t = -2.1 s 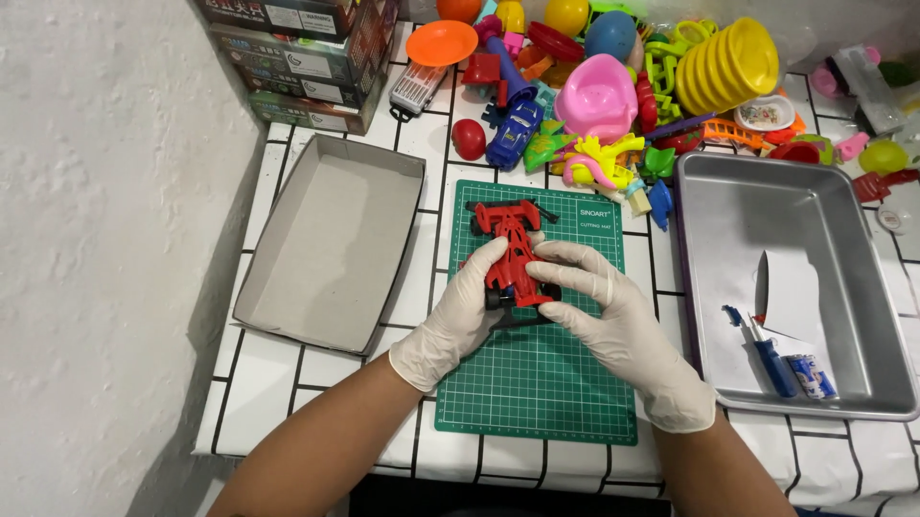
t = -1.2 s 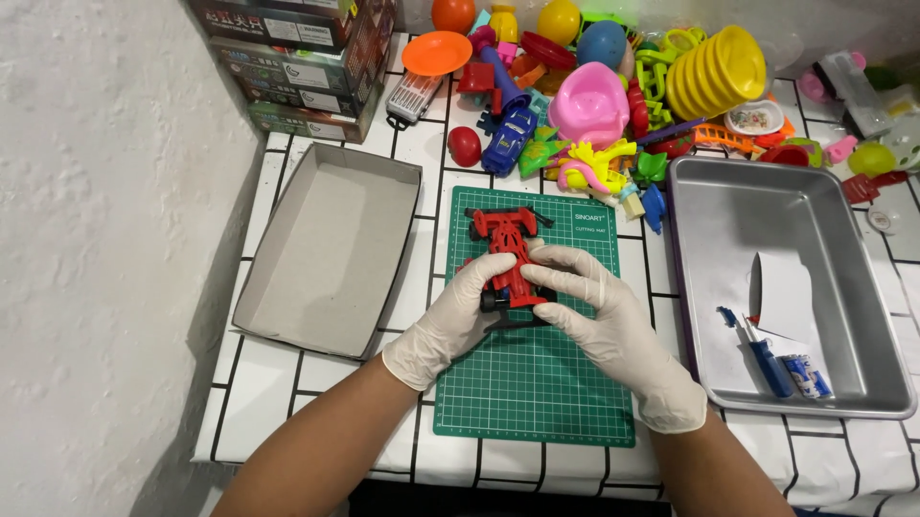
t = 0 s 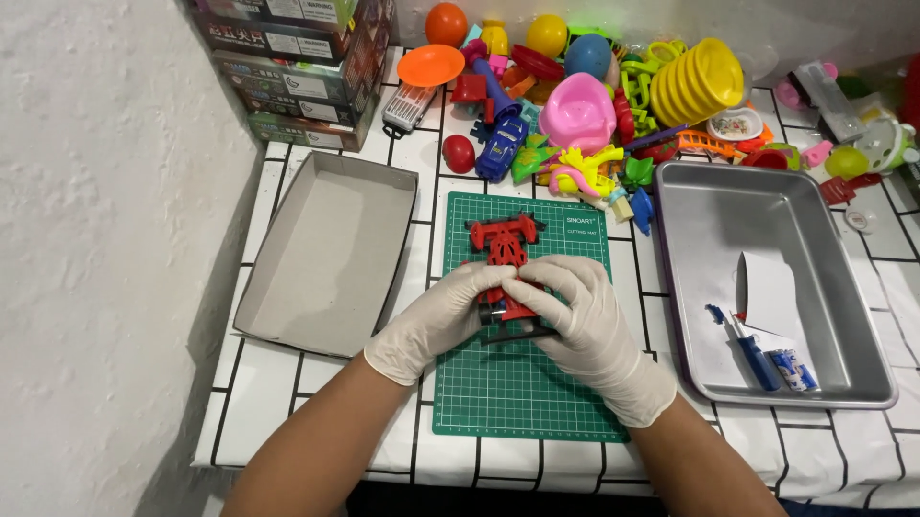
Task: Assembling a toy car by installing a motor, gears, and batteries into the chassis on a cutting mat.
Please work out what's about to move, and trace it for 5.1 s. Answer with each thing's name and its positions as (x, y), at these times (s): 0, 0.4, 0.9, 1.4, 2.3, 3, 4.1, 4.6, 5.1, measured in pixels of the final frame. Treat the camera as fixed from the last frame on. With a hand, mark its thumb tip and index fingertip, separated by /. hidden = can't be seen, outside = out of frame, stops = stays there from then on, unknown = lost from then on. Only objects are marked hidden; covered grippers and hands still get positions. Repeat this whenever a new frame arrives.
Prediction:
red toy car body shell: (506, 258) (470, 231) (442, 219) (472, 235) (503, 239) (592, 228) (589, 237) stops
black toy car chassis with motor: (506, 297) (477, 250) (452, 235) (478, 253) (493, 268) (475, 248) (499, 264) (503, 263) (512, 272)
small black plastic clip: (536, 223) (536, 223) (536, 223) (536, 223) (536, 223) (536, 223) hidden (547, 239) (511, 255)
left hand: (521, 280)/(524, 276) (492, 241)/(496, 211) (464, 216)/(460, 191) (496, 239)/(496, 214) (478, 236)/(505, 225) (469, 233)/(503, 216) (488, 240)/(516, 239) (492, 239)/(514, 243) (495, 244)/(519, 250)
right hand: (514, 305)/(505, 277) (576, 279)/(599, 220) (548, 260)/(545, 235) (512, 291)/(516, 222) (537, 264)/(539, 247) (598, 244)/(604, 239) (552, 216)/(550, 209) (571, 241)/(560, 226) (536, 264)/(526, 251)

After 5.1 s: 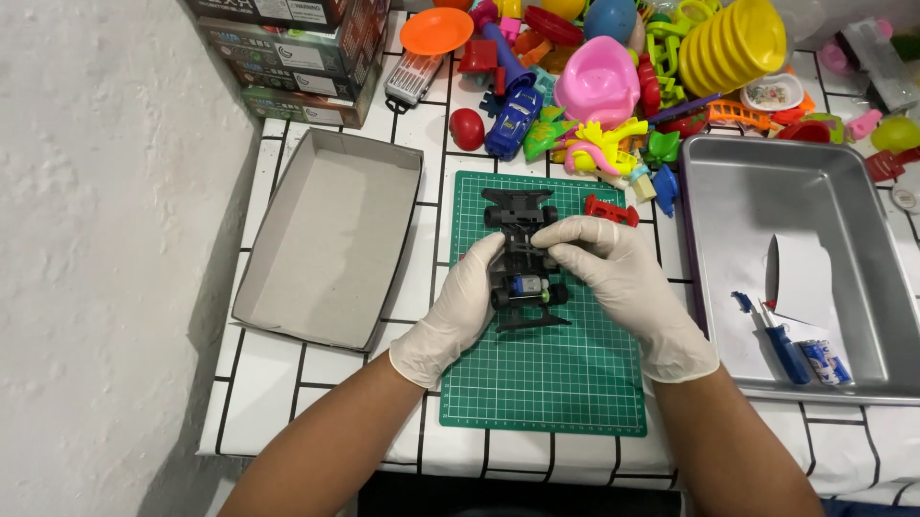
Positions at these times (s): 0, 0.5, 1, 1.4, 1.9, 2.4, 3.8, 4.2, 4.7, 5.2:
left hand: (506, 229)/(531, 235) (509, 236)/(531, 244) (509, 233)/(528, 243) (509, 228)/(537, 236) (511, 224)/(541, 230) (527, 235)/(547, 230) (541, 249)/(556, 257) (523, 233)/(545, 247) (519, 238)/(543, 241) (523, 235)/(549, 230)
right hand: (550, 250)/(539, 236) (548, 253)/(536, 236) (537, 253)/(535, 236) (538, 251)/(531, 235) (563, 243)/(562, 223) (543, 254)/(543, 236) (548, 253)/(546, 249) (550, 252)/(552, 226) (546, 253)/(547, 234) (542, 249)/(545, 234)

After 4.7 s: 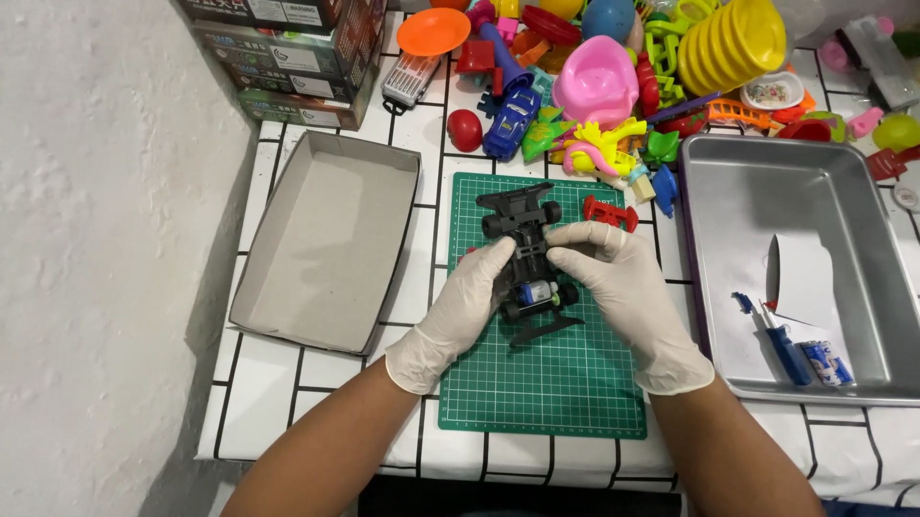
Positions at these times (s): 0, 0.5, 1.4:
red toy car body shell: (608, 220) (608, 220) (599, 245)
black toy car chassis with motor: (529, 261) (529, 263) (504, 250)
small black plastic clip: (529, 250) (528, 252) (502, 241)
left hand: (516, 240)/(540, 243) (520, 237)/(547, 232) (492, 226)/(530, 222)
right hand: (543, 255)/(545, 235) (540, 251)/(542, 235) (589, 299)/(590, 241)

